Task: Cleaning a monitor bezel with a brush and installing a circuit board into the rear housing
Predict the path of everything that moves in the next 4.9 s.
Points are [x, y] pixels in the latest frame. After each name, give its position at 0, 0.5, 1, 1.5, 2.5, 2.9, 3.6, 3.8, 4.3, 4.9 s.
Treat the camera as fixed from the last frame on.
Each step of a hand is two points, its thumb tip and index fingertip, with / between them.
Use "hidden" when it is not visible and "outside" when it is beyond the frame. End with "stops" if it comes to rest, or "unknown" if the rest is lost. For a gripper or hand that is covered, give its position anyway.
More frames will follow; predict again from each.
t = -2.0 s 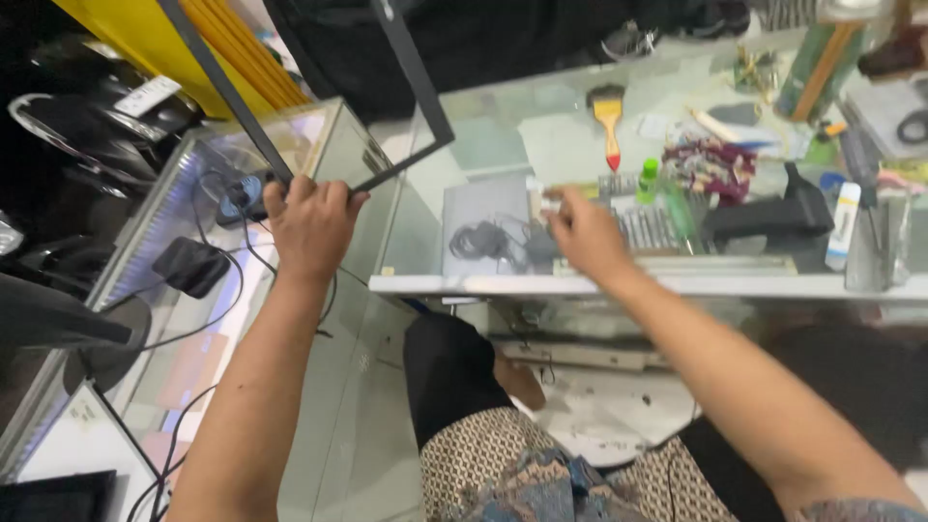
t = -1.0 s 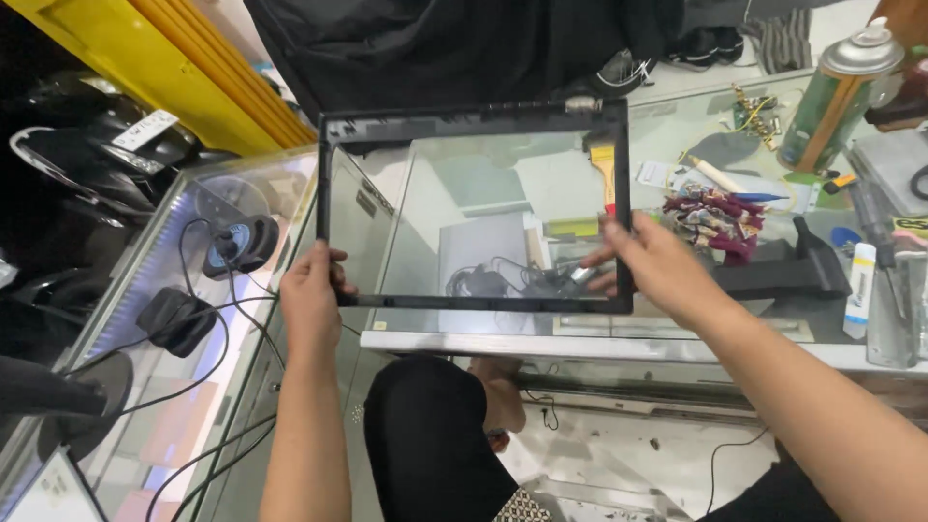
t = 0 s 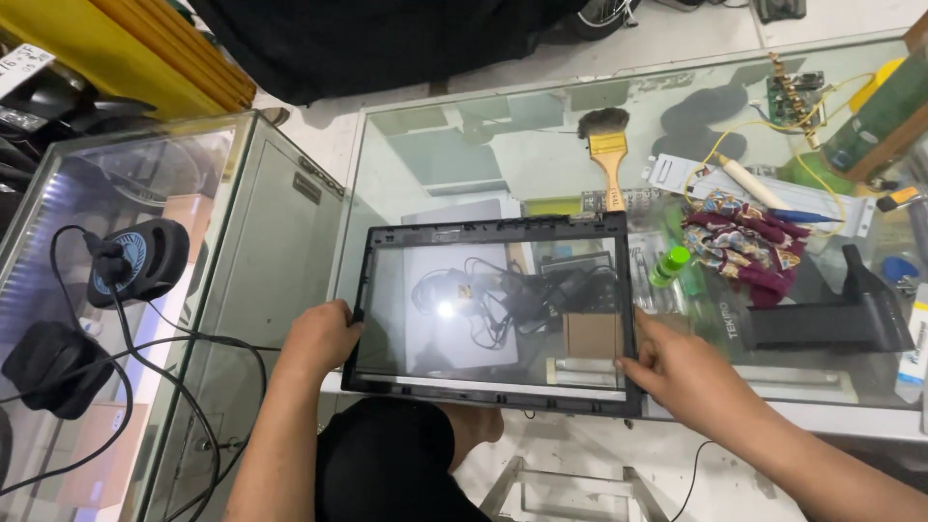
black rectangular screen bezel: [493, 310] [466, 313] [500, 296] [499, 285] stops
wooden paintbrush with red tip: [609, 162] [609, 162] [609, 162] [609, 162] [609, 162] [609, 198] [356, 208] stops
small green flip-cap bottle: [668, 267] [668, 267] [668, 267] [668, 267] [665, 257] [674, 272] [681, 252] [658, 250] [567, 186] [600, 218]
left hand: [358, 327]/[345, 326] [345, 247]/[341, 244] [365, 216]/[348, 220] [408, 232]/[392, 243] [602, 198]/[626, 189] [605, 190]/[606, 192] [362, 207]/[359, 203] stops
right hand: [622, 366]/[633, 310] [573, 439]/[560, 418] [614, 391]/[605, 345] [602, 425]/[594, 360] [655, 267]/[663, 258] [661, 269]/[639, 255] [682, 218]/[668, 255] [664, 216]/[639, 256] [568, 199]/[561, 176] [595, 218]/[595, 207]

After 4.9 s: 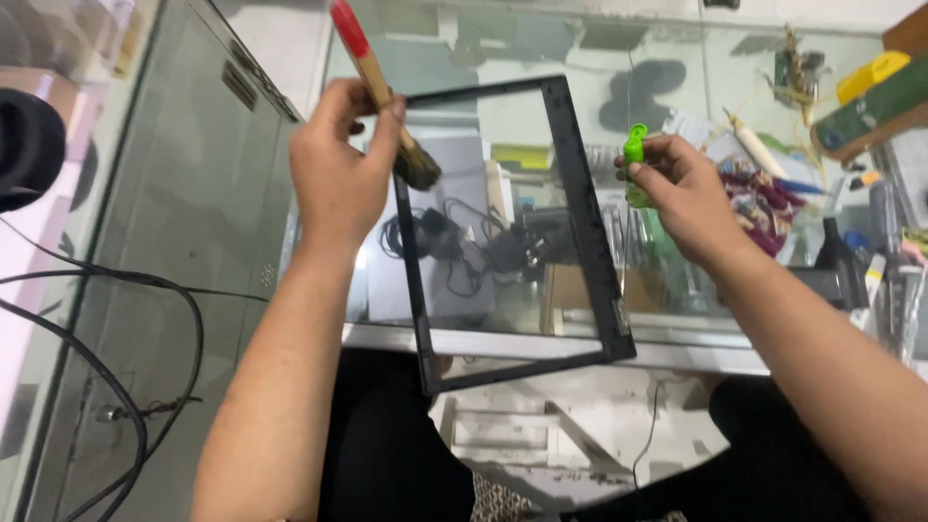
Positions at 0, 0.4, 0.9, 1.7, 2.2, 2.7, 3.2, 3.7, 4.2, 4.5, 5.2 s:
wooden paintbrush with red tip: [386, 101] [410, 115] [413, 118] [432, 125] [439, 138] [608, 256] [658, 321] [635, 272] [610, 211] [576, 212] [618, 212]
small green flip-cap bottle: [637, 168] [642, 301] [627, 289] [686, 229] [686, 230] [687, 223] stops
left hand: [397, 104]/[388, 107] [410, 109]/[402, 109] [412, 117]/[406, 113] [425, 126]/[414, 135] [436, 137]/[423, 135] [585, 272]/[588, 246] [630, 343]/[634, 331] [608, 291]/[620, 282] [579, 225]/[586, 212] [558, 218]/[555, 217] [590, 219]/[601, 226]
right hand: [632, 167]/[632, 155] [645, 319]/[625, 289] [623, 305]/[614, 283] [687, 237]/[713, 197] [685, 223]/[695, 185] [634, 356]/[672, 260] [588, 399]/[639, 263] [586, 390]/[657, 257] [591, 388]/[652, 255] [635, 397]/[607, 368] [599, 400]/[567, 362]

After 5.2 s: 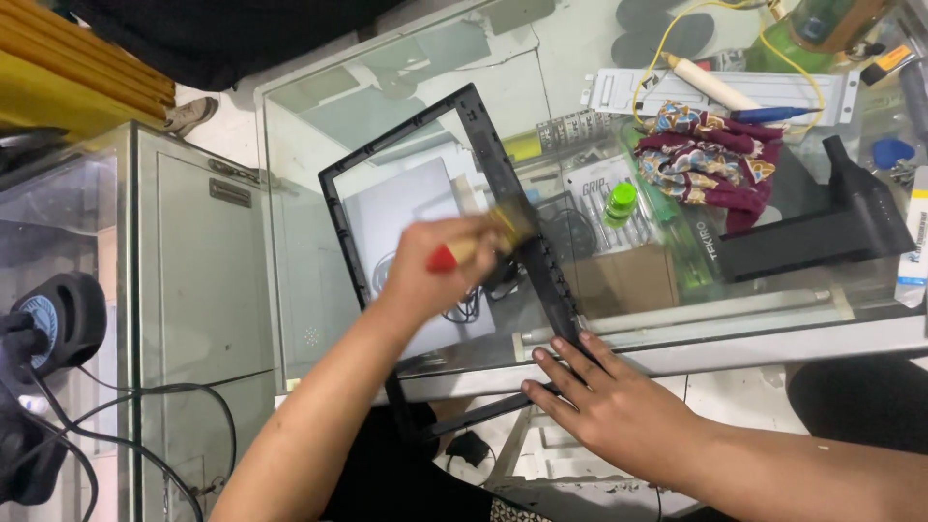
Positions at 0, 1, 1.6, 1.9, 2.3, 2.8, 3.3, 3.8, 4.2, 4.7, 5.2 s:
wooden paintbrush with red tip: [483, 241] [459, 91] [459, 112] [479, 101] [500, 198] [524, 305] [510, 329] [548, 365] [544, 360] [548, 397] [527, 357]
left hand: [491, 241]/[506, 244] [468, 92]/[478, 89] [462, 101]/[473, 105] [485, 113]/[497, 114] [502, 201]/[523, 208] [536, 302]/[544, 311] [527, 327]/[530, 326] [570, 379]/[562, 371] [568, 365]/[563, 364] [570, 415]/[554, 411] [552, 355]/[554, 353]
right hand: [582, 415]/[528, 385] [576, 410]/[530, 382] [575, 414]/[531, 384] [576, 411]/[530, 377] [575, 412]/[532, 381] [570, 403]/[536, 380] [573, 269]/[537, 252] [554, 269]/[525, 246] [556, 269]/[526, 248] [556, 284]/[536, 257] [549, 282]/[533, 259]

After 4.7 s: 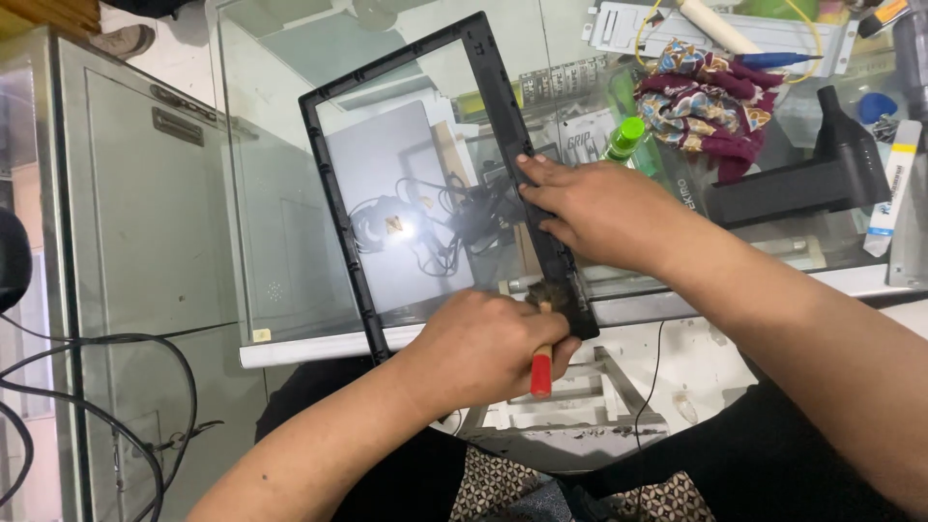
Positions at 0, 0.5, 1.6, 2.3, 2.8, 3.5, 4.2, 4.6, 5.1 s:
black rectangular screen bezel: [445, 206] [445, 206] [434, 153] stops
wooden paintbrush with red tip: [544, 336] [524, 296] [382, 201] [508, 278] [524, 275] [501, 293] [444, 309] [442, 320] [424, 301]
left hand: [566, 353]/[549, 350] [550, 294]/[552, 293] [394, 201]/[379, 147] [518, 291]/[534, 278] [536, 290]/[563, 266] [507, 309]/[520, 291] [449, 318]/[412, 333] [449, 322]/[428, 341] [440, 315]/[428, 325]
right hand: [550, 228]/[529, 200] [540, 227]/[524, 202] [541, 195]/[517, 178] [597, 277]/[578, 222] [617, 267]/[572, 228] [587, 280]/[571, 231] stops

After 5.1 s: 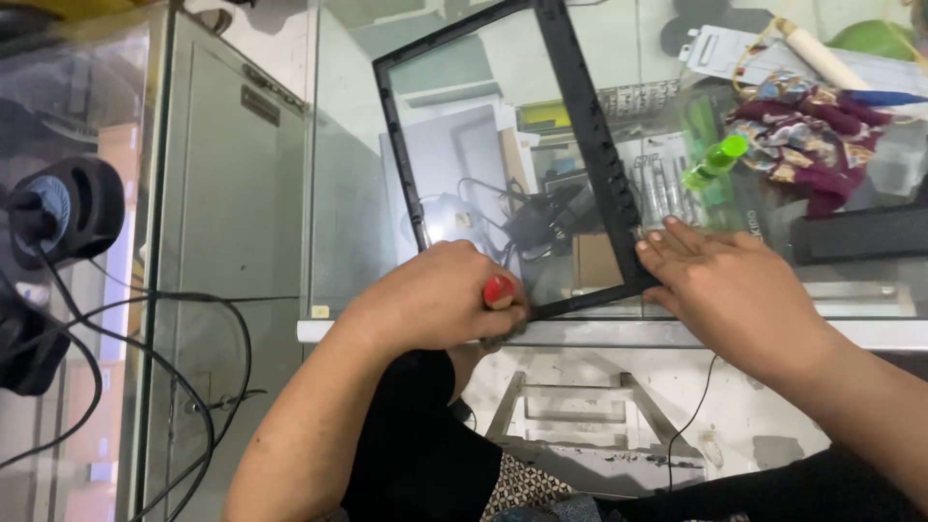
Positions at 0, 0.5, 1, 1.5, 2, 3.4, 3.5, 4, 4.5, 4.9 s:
wooden paintbrush with red tip: [499, 297] [569, 142] [602, 189] [579, 45] [444, 199] [466, 230] [487, 262] [468, 250] [421, 229] [405, 208]
left hand: [514, 313]/[498, 322] [589, 141]/[590, 138] [621, 192]/[623, 180] [581, 73]/[597, 75] [461, 200]/[463, 193] [478, 224]/[462, 221] [505, 260]/[485, 277] [491, 247]/[460, 264] [435, 227]/[426, 235] [409, 208]/[404, 213]
right hand: [653, 298]/[646, 248] [650, 296]/[636, 251] [651, 293]/[637, 257] [669, 288]/[636, 251] [685, 282]/[644, 236] [526, 301]/[518, 221] [527, 300]/[518, 224] [528, 301]/[519, 223] [523, 299]/[516, 222] [525, 294]/[517, 220]

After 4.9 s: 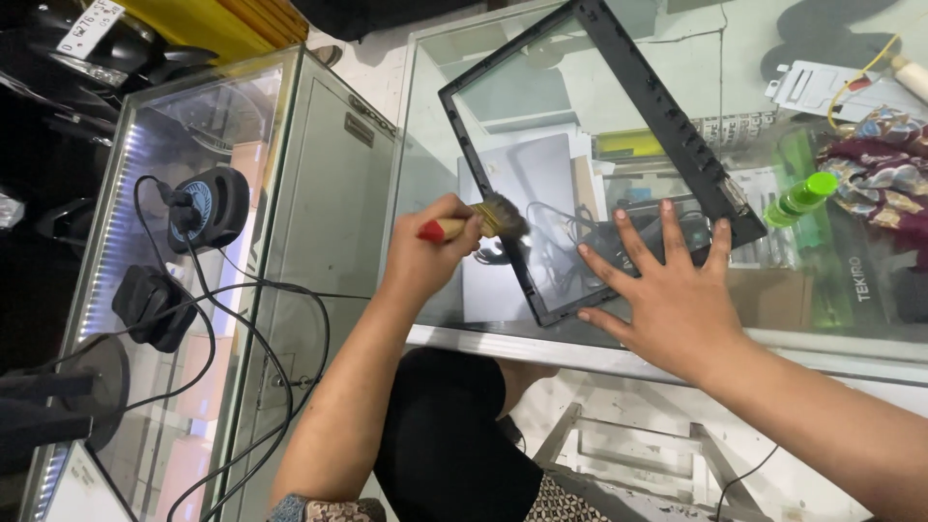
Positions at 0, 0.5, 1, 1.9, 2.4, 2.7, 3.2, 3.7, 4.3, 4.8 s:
black rectangular screen bezel: [589, 160] [589, 160] [547, 174] [557, 129] [543, 186] [542, 180] [541, 214] [557, 214] stops
wooden paintbrush with red tip: [473, 225] [482, 229] [497, 282] [395, 187] [383, 192] [395, 179] [376, 186] [418, 169] [641, 332] [629, 315]
left hand: [476, 225]/[471, 230] [482, 221]/[471, 233] [505, 283]/[511, 277] [417, 211]/[414, 179] [413, 220]/[403, 185] [420, 209]/[410, 168] [400, 193]/[393, 188] [438, 190]/[436, 174] [663, 345]/[670, 336] [650, 327]/[659, 323]
right hand: [580, 317]/[578, 245] [578, 318]/[577, 243] [601, 302]/[596, 236] [596, 285]/[611, 217] [602, 280]/[595, 226] [560, 322]/[552, 272] [601, 299]/[611, 230] [710, 305]/[703, 239] [641, 376]/[670, 240] [636, 377]/[695, 228]

